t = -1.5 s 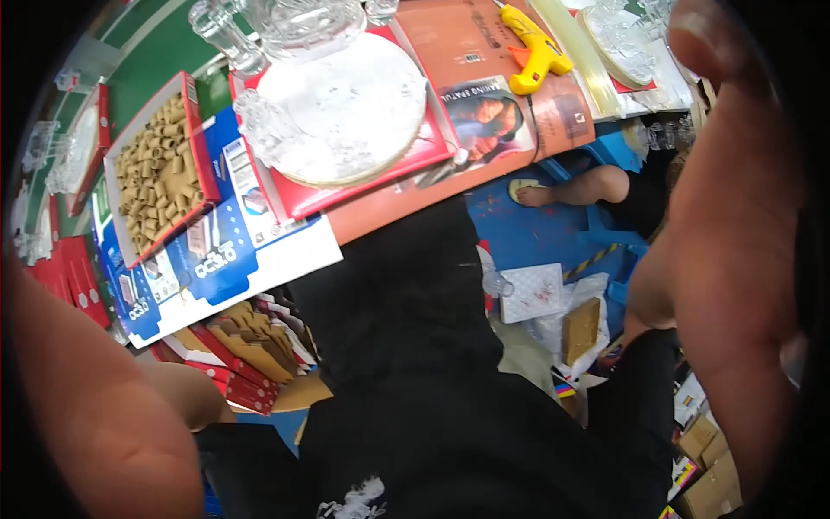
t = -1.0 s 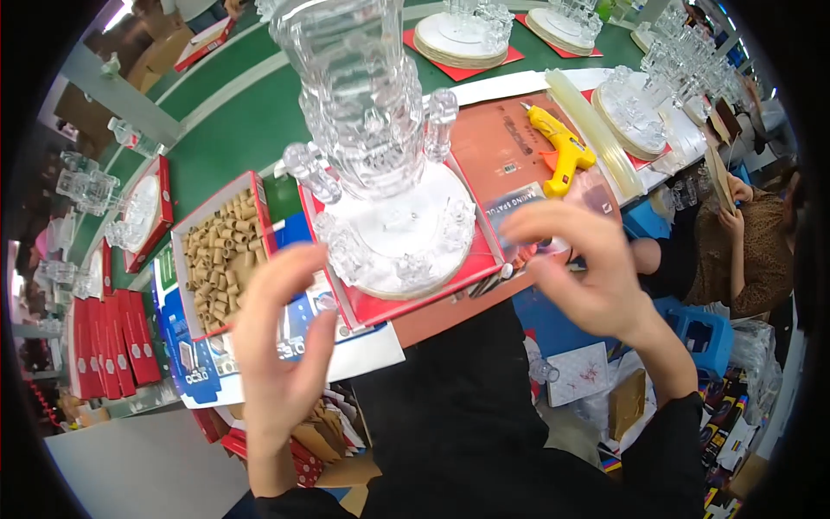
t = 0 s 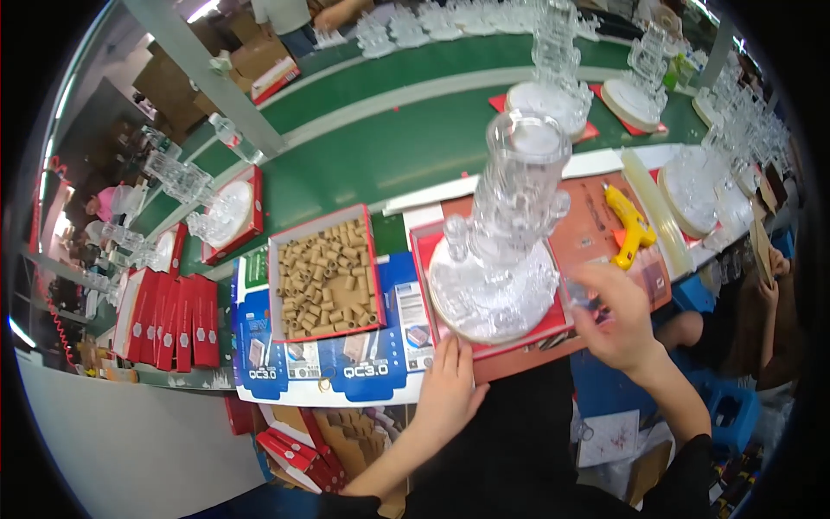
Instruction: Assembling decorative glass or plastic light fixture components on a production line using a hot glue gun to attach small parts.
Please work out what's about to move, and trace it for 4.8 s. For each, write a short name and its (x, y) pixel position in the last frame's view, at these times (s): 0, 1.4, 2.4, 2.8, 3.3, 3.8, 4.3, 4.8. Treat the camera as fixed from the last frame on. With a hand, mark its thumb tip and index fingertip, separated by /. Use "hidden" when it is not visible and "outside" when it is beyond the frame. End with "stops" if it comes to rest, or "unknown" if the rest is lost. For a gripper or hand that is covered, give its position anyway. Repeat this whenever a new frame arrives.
clear ornament on white base in red tray: (499, 247) (524, 372) (475, 296) stops
yellow hot glue gun: (632, 223) (632, 223) (632, 223) (632, 223) (623, 218) (658, 292) (645, 326) (626, 357)
right hand: (571, 315)/(574, 277) (710, 350)/(689, 227) (622, 277)/(620, 241) (620, 273)/(629, 272) (620, 245)/(621, 241) (646, 321)/(662, 292) (643, 370)/(617, 328) (620, 406)/(589, 333)

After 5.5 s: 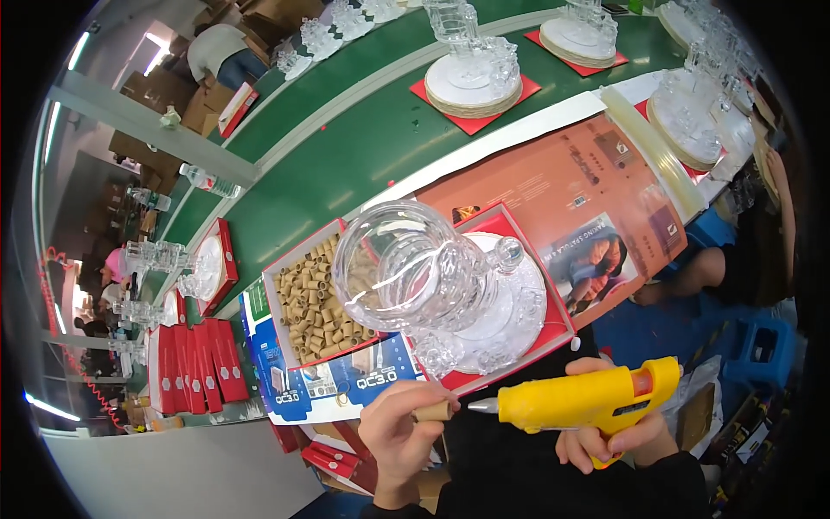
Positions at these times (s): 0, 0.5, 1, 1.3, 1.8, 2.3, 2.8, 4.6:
small brown cardboard tube: (432, 411) (443, 408) (448, 410) (452, 411) (454, 412) (456, 410) stops
left hand: (446, 418)/(437, 394) (459, 417)/(442, 387) (463, 422)/(445, 393) (470, 423)/(449, 393) (473, 423)/(451, 396) (469, 419)/(453, 397) (465, 412)/(454, 394) (458, 409)/(448, 389)

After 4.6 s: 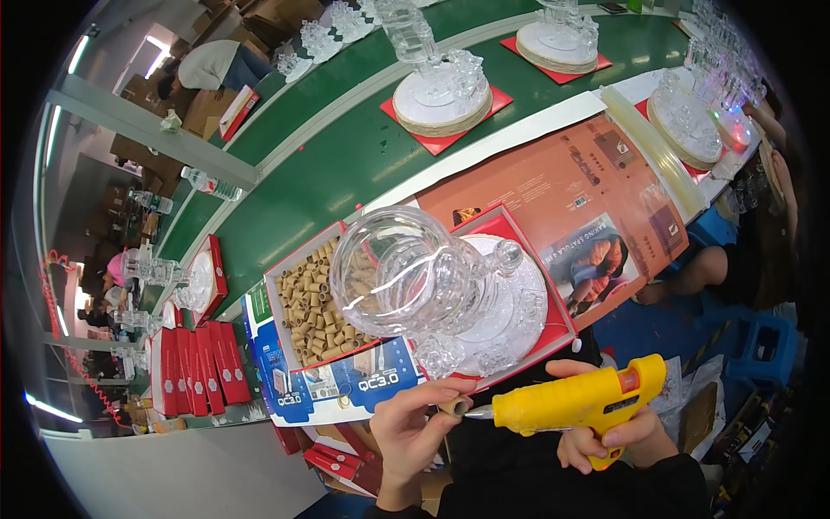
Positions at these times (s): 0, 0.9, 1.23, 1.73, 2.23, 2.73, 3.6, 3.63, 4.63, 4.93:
yellow hot glue gun: hidden (636, 318) (635, 234) (635, 218) stops
small brown cardboard tube: (455, 406) (446, 406) (464, 400) (540, 393) (610, 362) (606, 349) (582, 344) (580, 342) (566, 337) (564, 342)
left hand: (458, 411)/(448, 391) (456, 412)/(453, 384) (461, 398)/(468, 385) (540, 395)/(542, 376) (575, 381)/(580, 345) (573, 362)/(576, 344) (547, 345)/(548, 331) (545, 345)/(546, 329) (545, 352)/(546, 332) (545, 352)/(547, 335)

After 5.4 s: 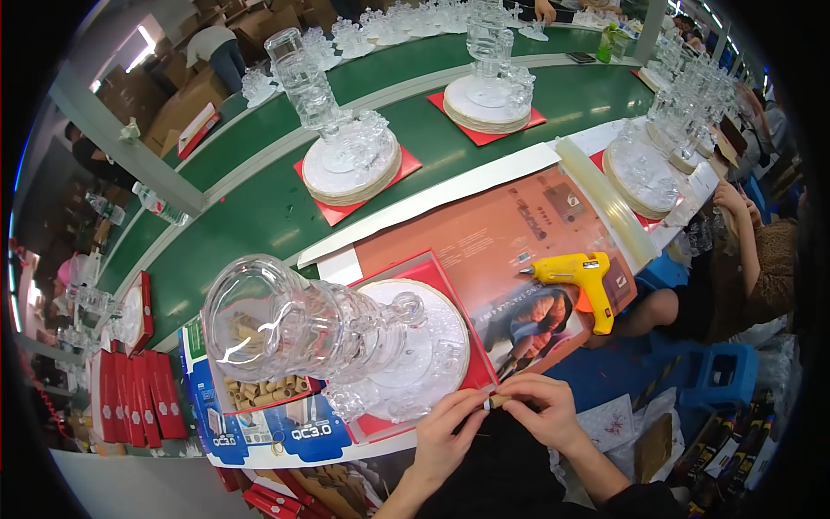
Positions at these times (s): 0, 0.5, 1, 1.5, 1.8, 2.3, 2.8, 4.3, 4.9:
yellow hot glue gun: (580, 274) (580, 274) (580, 274) (580, 274) (580, 274) (578, 273) (597, 290) (560, 397) (558, 390)
small brown cardboard tube: (499, 401) (499, 398) (500, 401) (499, 400) (504, 397) (467, 386) (462, 373) stops
left hand: (482, 411)/(484, 393) (484, 410)/(484, 393) (485, 412)/(484, 394) (485, 412)/(485, 395) (488, 410)/(489, 391) (452, 392)/(455, 376) (452, 383)/(450, 364) stops
right hand: (508, 404)/(503, 391) (507, 404)/(504, 390) (508, 406)/(505, 394) (505, 405)/(501, 393) (509, 401)/(504, 390) (601, 316)/(610, 296) (600, 343)/(595, 326) (553, 424)/(546, 391) (552, 419)/(545, 388)

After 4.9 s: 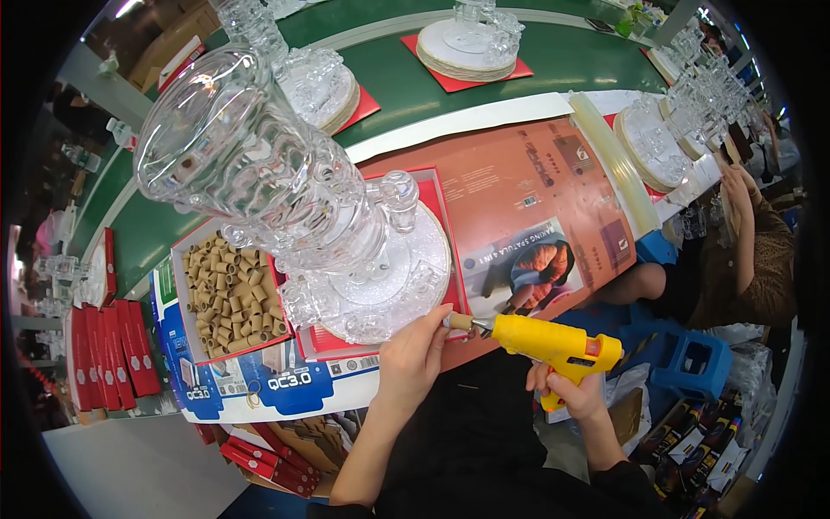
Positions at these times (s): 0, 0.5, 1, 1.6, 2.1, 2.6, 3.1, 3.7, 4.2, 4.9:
yellow hot glue gun: (560, 349) (561, 346) (561, 346) (560, 353) (565, 354) (561, 353) (557, 352) (555, 349) (573, 246) (565, 231)
small brown cardboard tube: (460, 322) (461, 321) (462, 321) (461, 321) (464, 319) (465, 315) (465, 312) (466, 310) (442, 320) hidden
right hand: (549, 379)/(543, 344) (552, 375)/(544, 348) (550, 375)/(544, 349) (551, 382)/(544, 350) (551, 384)/(546, 352) (545, 381)/(544, 356) (543, 380)/(542, 354) (542, 374)/(545, 349) (558, 270)/(556, 259) (549, 249)/(544, 255)

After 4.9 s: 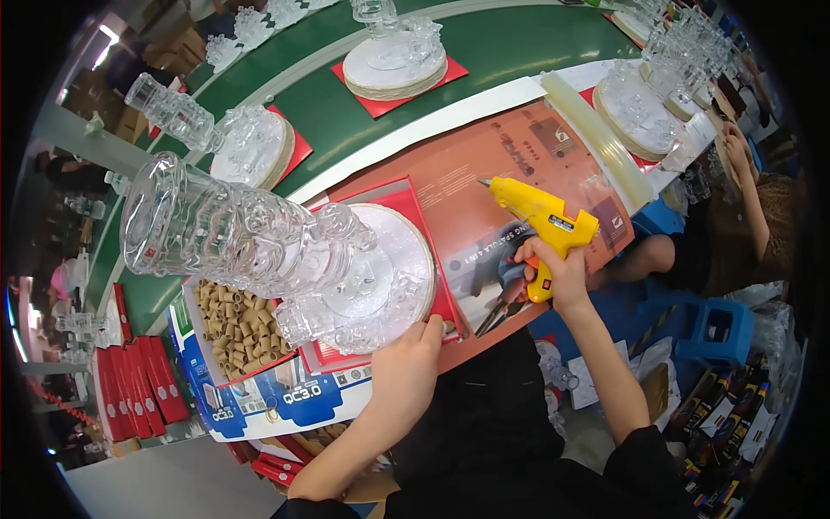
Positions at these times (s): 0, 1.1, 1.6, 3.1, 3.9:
clear ornament on white base in red tray: (311, 259) (311, 259) (311, 259) (114, 285) (140, 265)
yellow hot glue gun: (547, 221) hidden (540, 222) (536, 213) (533, 209)
left hand: (431, 342)/(434, 323) (451, 342)/(440, 334) (450, 340)/(439, 331) (50, 248)/(38, 237) (107, 258)/(91, 258)

